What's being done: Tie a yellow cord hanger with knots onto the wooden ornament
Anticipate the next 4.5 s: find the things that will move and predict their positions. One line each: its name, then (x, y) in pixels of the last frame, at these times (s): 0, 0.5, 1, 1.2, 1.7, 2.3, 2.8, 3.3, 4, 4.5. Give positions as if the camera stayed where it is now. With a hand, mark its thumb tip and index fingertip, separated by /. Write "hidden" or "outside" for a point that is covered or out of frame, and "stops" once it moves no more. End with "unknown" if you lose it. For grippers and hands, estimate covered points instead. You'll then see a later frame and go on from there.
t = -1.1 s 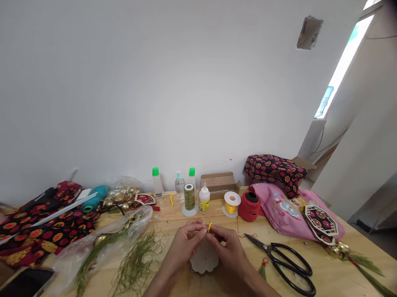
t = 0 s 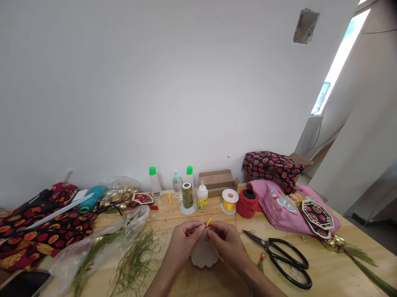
left hand: (205, 225)/(208, 229) (204, 225)/(205, 228) (208, 227)/(207, 232) (208, 228)/(207, 231) (207, 229)/(206, 228) (205, 225)/(207, 229) (208, 229)/(208, 232) (204, 228)/(207, 231) (210, 233)/(209, 233) (214, 236)/(213, 232)
right hand: (207, 232)/(203, 236) (209, 232)/(204, 225) (208, 233)/(203, 222) (209, 234)/(203, 220) (211, 233)/(205, 224) (207, 236)/(201, 221) (204, 240)/(199, 225) (209, 231)/(205, 218) (210, 227)/(207, 235) (210, 228)/(210, 237)

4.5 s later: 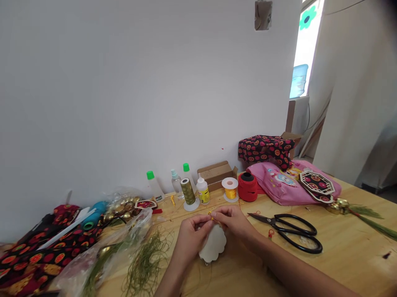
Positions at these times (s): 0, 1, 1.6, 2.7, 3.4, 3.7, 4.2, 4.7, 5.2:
scalloped wooden ornament: (212, 244) (212, 246) (212, 249) (216, 256) (215, 256) (216, 257) (218, 253) (219, 255) (219, 256)
left hand: (216, 221)/(216, 219) (207, 216)/(209, 218) (209, 215)/(213, 217) (213, 221)/(214, 218) (211, 220)/(214, 218) (212, 217)/(212, 218) (209, 220)/(210, 220) (209, 220)/(211, 224) (208, 221)/(208, 223)
right hand: (211, 214)/(213, 223) (212, 220)/(212, 226) (214, 225)/(212, 229) (216, 217)/(219, 221) (213, 219)/(216, 221) (211, 218)/(212, 215) (214, 218)/(212, 219) stops

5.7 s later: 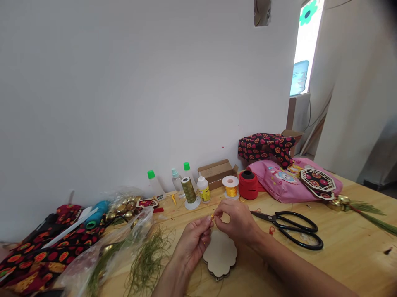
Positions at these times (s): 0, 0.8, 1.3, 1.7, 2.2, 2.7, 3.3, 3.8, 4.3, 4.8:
left hand: (212, 218)/(213, 222) (217, 219)/(215, 228) (217, 224)/(215, 230) (217, 223)/(217, 227) (212, 218)/(215, 223) (215, 219)/(212, 225) (218, 219)/(218, 222) stops

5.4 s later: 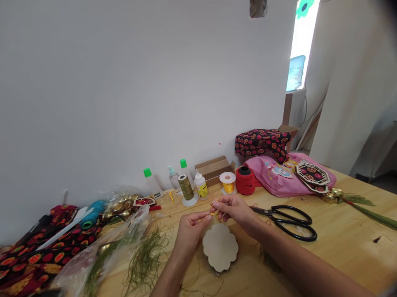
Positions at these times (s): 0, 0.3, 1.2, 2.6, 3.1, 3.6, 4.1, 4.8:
yellow cord piece: (215, 214) (215, 214) (215, 213) (206, 214) (207, 217) (208, 215) stops
left hand: (212, 216)/(214, 214) (214, 217)/(215, 218) (216, 216)/(216, 219) (203, 212)/(198, 224) (207, 215)/(204, 224) (206, 213)/(204, 221) (207, 210)/(205, 217) (204, 210)/(198, 220)
right hand: (213, 202)/(212, 210) (215, 200)/(216, 209) (216, 196)/(214, 200) (208, 214)/(207, 215) (211, 216)/(209, 218) (211, 214)/(209, 215) stops

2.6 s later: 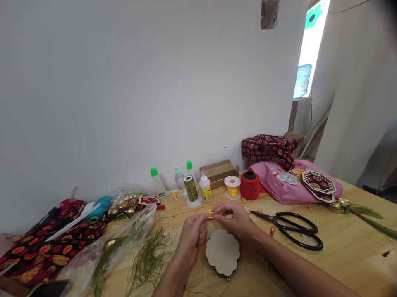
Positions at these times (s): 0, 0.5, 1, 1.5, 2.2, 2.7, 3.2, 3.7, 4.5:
left hand: (209, 213)/(204, 226) (213, 216)/(209, 225) (212, 215)/(209, 223) (213, 212)/(211, 219) (211, 212)/(204, 222) (211, 212)/(206, 220) (209, 212)/(203, 221) (208, 213)/(208, 218) (207, 214)/(208, 217)

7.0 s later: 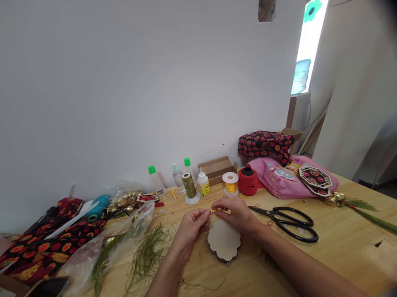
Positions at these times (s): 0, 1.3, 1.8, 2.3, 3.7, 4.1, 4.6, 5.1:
scalloped wooden ornament: (224, 240) (225, 248) (227, 249) (225, 246) (224, 241) (225, 240) (226, 246) (225, 246)
left hand: (210, 211)/(212, 215) (218, 214)/(218, 219) (216, 214)/(218, 218) (212, 209)/(213, 217) (212, 209)/(213, 216) (217, 216)/(219, 218) stops
right hand: (216, 211)/(211, 209) (215, 204)/(216, 204) (214, 205)/(214, 206) (213, 213)/(212, 216) (213, 211)/(211, 209) (215, 210)/(221, 218) (213, 212)/(211, 218) (214, 216)/(212, 217)

